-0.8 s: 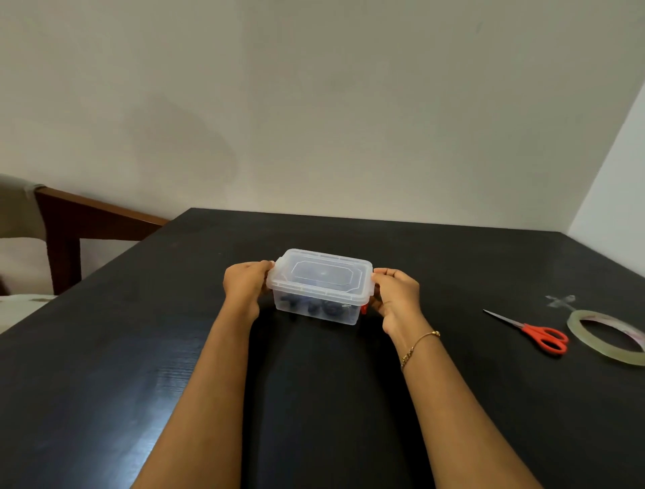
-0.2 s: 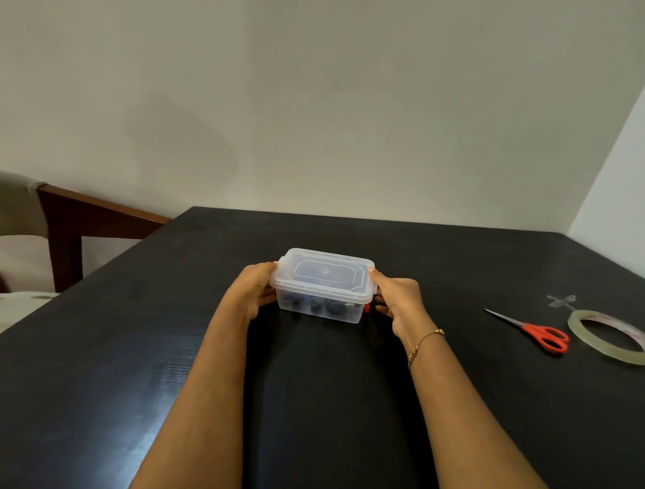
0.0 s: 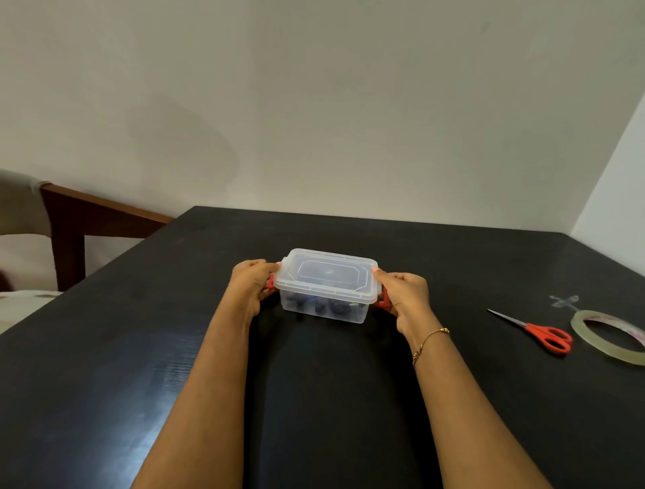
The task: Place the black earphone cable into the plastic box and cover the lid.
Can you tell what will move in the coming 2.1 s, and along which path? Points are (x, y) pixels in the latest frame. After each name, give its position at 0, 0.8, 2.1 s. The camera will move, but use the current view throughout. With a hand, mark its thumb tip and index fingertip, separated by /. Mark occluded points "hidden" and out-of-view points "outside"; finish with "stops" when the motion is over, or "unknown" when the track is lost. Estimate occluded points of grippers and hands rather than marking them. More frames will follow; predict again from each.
clear lidded plastic box with red latches: (326, 285) (331, 281) (342, 225)
left hand: (279, 266)/(272, 263) (283, 263)/(268, 246) (339, 228)/(337, 230)
right hand: (372, 269)/(379, 276) (376, 273)/(385, 258) (347, 240)/(345, 233)

